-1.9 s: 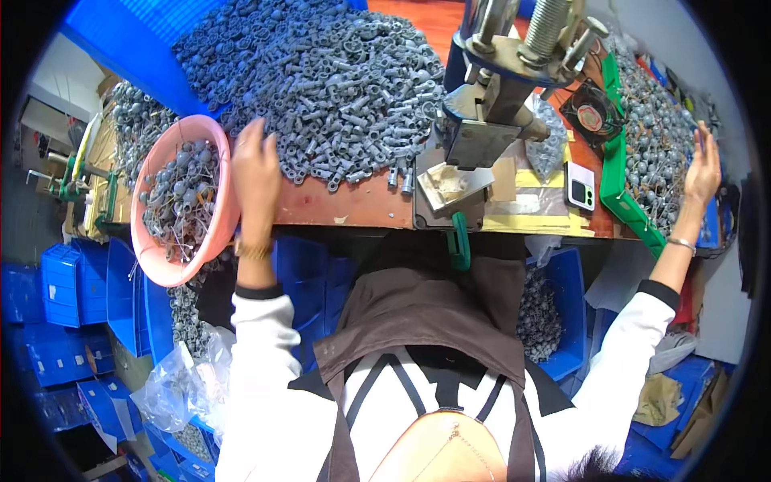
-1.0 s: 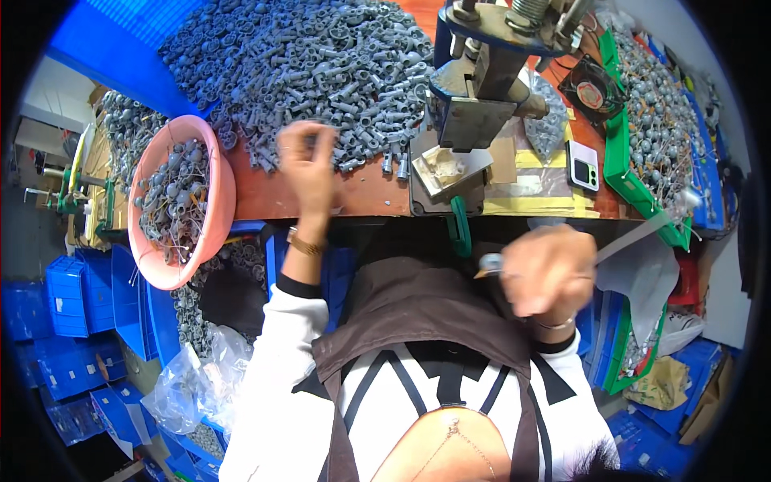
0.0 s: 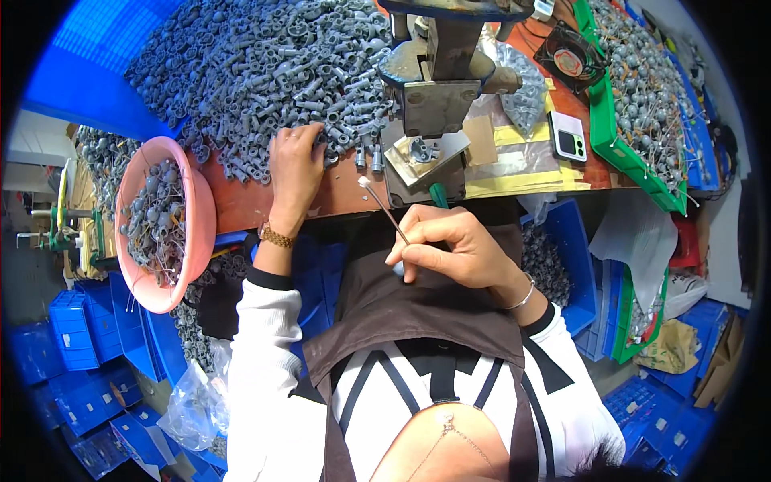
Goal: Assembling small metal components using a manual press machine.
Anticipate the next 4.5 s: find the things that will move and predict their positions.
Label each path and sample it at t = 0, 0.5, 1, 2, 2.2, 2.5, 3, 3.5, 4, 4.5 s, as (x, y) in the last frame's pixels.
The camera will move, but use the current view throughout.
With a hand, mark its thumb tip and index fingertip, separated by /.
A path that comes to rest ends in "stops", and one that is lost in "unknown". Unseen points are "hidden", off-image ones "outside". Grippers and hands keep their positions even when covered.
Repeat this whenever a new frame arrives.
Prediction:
press lever with red knob: hidden hidden hidden hidden hidden (480, 41) (480, 41) (471, 26) (482, 194) outside
wire with gray ball: (400, 239) (383, 178) (380, 201) (401, 188) (415, 195) (425, 202) (425, 201) (429, 205) (347, 193) (258, 183)
gray socket housing: (423, 152) (423, 152) (423, 152) (423, 152) (423, 152) (423, 152) (423, 152) (423, 152) (312, 162) (189, 187)
gray ring sleeve: (320, 139) (335, 146) (343, 161) (411, 183) (412, 184) (410, 172) (412, 155) (419, 149) (305, 162) (182, 191)
left hand: (321, 143)/(320, 125) (322, 156)/(325, 139) (334, 166)/(322, 131) (257, 180)/(278, 159) (341, 176)/(318, 147) (408, 183)/(401, 169) (408, 166)/(406, 149) (407, 162)/(416, 153) (406, 162)/(402, 139) (170, 219)/(185, 208)
right hand: (410, 252)/(400, 261) (387, 183)/(401, 196) (384, 205)/(401, 215) (424, 166)/(417, 169) (422, 168)/(422, 171) (425, 167)/(428, 157) (424, 164)/(431, 145) (501, 16)/(479, 6) (500, 226)/(538, 195) (632, 109)/(638, 119)

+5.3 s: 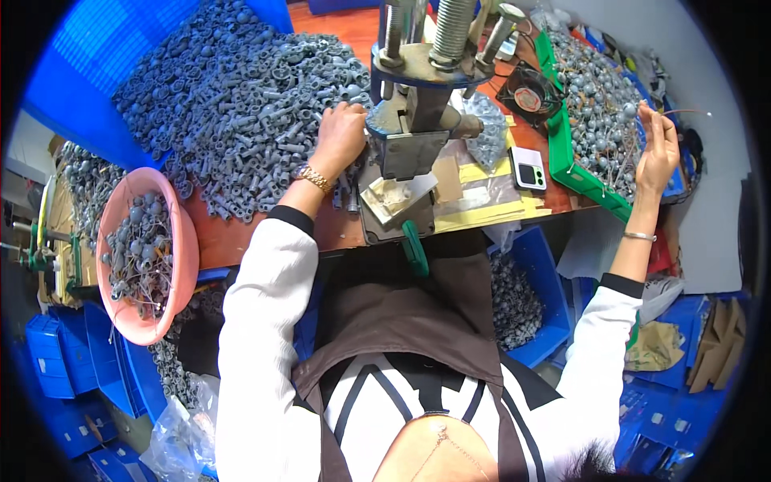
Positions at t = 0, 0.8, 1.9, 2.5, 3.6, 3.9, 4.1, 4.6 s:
wire with gray ball: (644, 111) (539, 248) (366, 254) (365, 220) (370, 244) (391, 267) (390, 254) (404, 238)
gray socket housing: hidden (340, 181) (400, 190) stops
gray ring sleeve: hidden hidden hidden (327, 184) (356, 221) (375, 249) (384, 232) (390, 210)
left hand: (360, 124)/(367, 122) (350, 177)/(353, 164) (329, 144)/(337, 135) (323, 198)/(318, 176) (346, 236)/(350, 213) (366, 253)/(379, 238) (287, 225)/(287, 209) (388, 223)/(383, 206)
right hand: (659, 117)/(652, 111) (558, 249)/(548, 237) (367, 249)/(350, 259) (365, 220)/(382, 235) (371, 246)/(370, 263) (389, 223)/(368, 240) (396, 219)/(387, 223) (399, 215)/(399, 208)

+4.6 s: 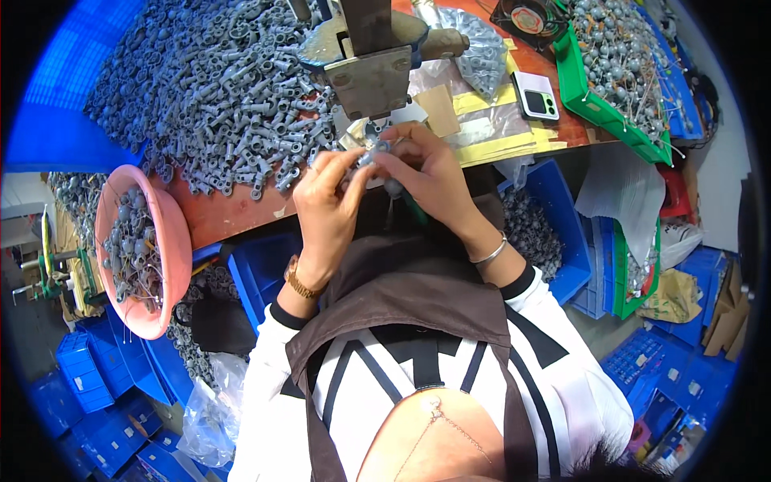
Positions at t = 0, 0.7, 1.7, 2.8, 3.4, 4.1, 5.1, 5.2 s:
wire with gray ball: (392, 186) (386, 178) (154, 196) hidden hidden hidden hidden hidden
wire with gray ball: hidden hidden hidden (608, 141) (493, 197) (351, 217) (350, 251) (354, 247)
gray socket housing: (376, 133) (376, 133) (129, 209) hidden hidden hidden hidden hidden
gray ring sleeve: (371, 155) (364, 134) (123, 214) hidden hidden hidden hidden hidden
gray socket housing: hidden hidden hidden hidden hidden hidden (353, 128) (371, 134)
left hand: (371, 171)/(363, 152) (367, 150)/(362, 134) (137, 242)/(139, 215) (277, 109)/(271, 99) (273, 107)/(263, 98) (275, 107)/(265, 93) (357, 142)/(345, 122) (378, 143)/(362, 122)
right hand: (382, 159)/(382, 152) (448, 13)/(432, 11) (626, 88)/(623, 88) (669, 88)/(651, 70) (511, 162)/(494, 163) (379, 237)/(372, 241) (375, 263)/(368, 266) (375, 259)/(362, 262)

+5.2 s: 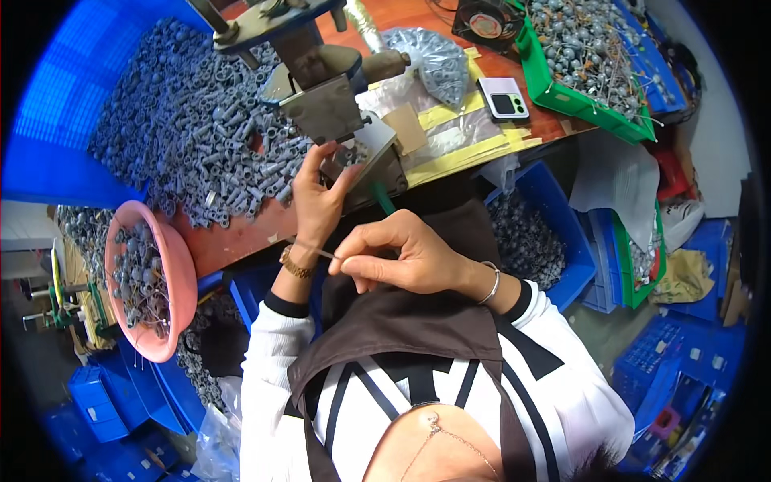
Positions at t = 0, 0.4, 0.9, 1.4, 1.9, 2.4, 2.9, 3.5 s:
wire with gray ball: (331, 257) (316, 277) (335, 210) (330, 202) (334, 205) (341, 203) (374, 207) (373, 207)
gray ring sleeve: hidden hidden (277, 196) (286, 180) (321, 204) (340, 200) (346, 162) (339, 160)
left hand: (355, 164)/(339, 147) (360, 168)/(338, 144) (285, 196)/(281, 185) (278, 194)/(281, 175) (318, 207)/(324, 184) (290, 212)/(252, 185) (349, 173)/(339, 163) (350, 169)/(347, 152)
right hand: (350, 267)/(340, 271) (340, 279)/(337, 283) (343, 220)/(342, 233) (338, 202)/(351, 209) (333, 204)/(339, 219) (345, 192)/(339, 189) (366, 173)/(371, 169) (388, 10)/(377, 18)

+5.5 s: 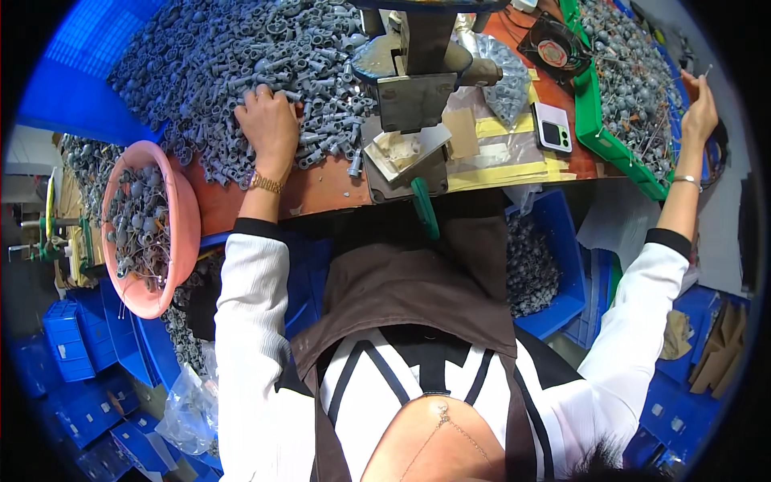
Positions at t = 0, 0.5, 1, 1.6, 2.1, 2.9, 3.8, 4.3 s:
wire with gray ball: hidden hidden hidden hidden (678, 118) (486, 247) (396, 191) (407, 194)
gray socket housing: hidden hidden (259, 78) (309, 112) (395, 139) (405, 143) stops
gray ring sleeve: hidden hidden hidden hidden hidden hidden (363, 167) (386, 181)
left hand: (294, 102)/(284, 99) (294, 103)/(289, 95) (249, 94)/(253, 90) (300, 123)/(300, 112) (397, 156)/(396, 140) outside/(575, 447) (356, 181)/(357, 166) (385, 186)/(374, 151)

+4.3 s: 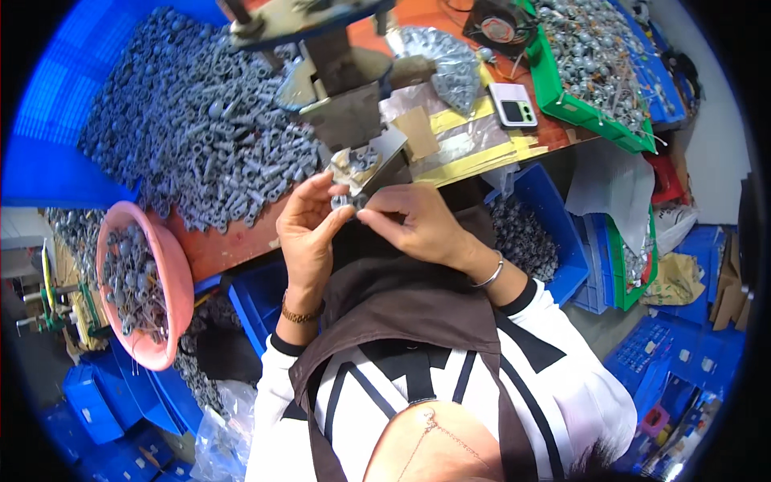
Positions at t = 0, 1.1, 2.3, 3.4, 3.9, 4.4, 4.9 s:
press lever with red knob: (392, 34) (392, 34) (493, 229) hidden hidden hidden hidden
wire with gray ball: (364, 212) (378, 200) (370, 203) (109, 336) (105, 345) stops
wire with gray ball: hidden hidden hidden hidden (570, 138) (535, 231) (520, 228)
gray ring sleeve: (347, 201) (360, 188) (345, 171) hidden hidden hidden hidden
left hand: (347, 207)/(329, 174) (356, 206)/(349, 188) (347, 180)/(340, 162) (130, 275)/(111, 277) (244, 119)/(236, 113) (252, 129)/(246, 114) (242, 144)/(231, 130)
right hand: (369, 214)/(377, 214) (366, 195)/(364, 182) (431, 255)/(463, 225) (586, 27)/(580, 29) (708, 97)/(705, 114) (641, 277)/(631, 274) (587, 255)/(583, 248)

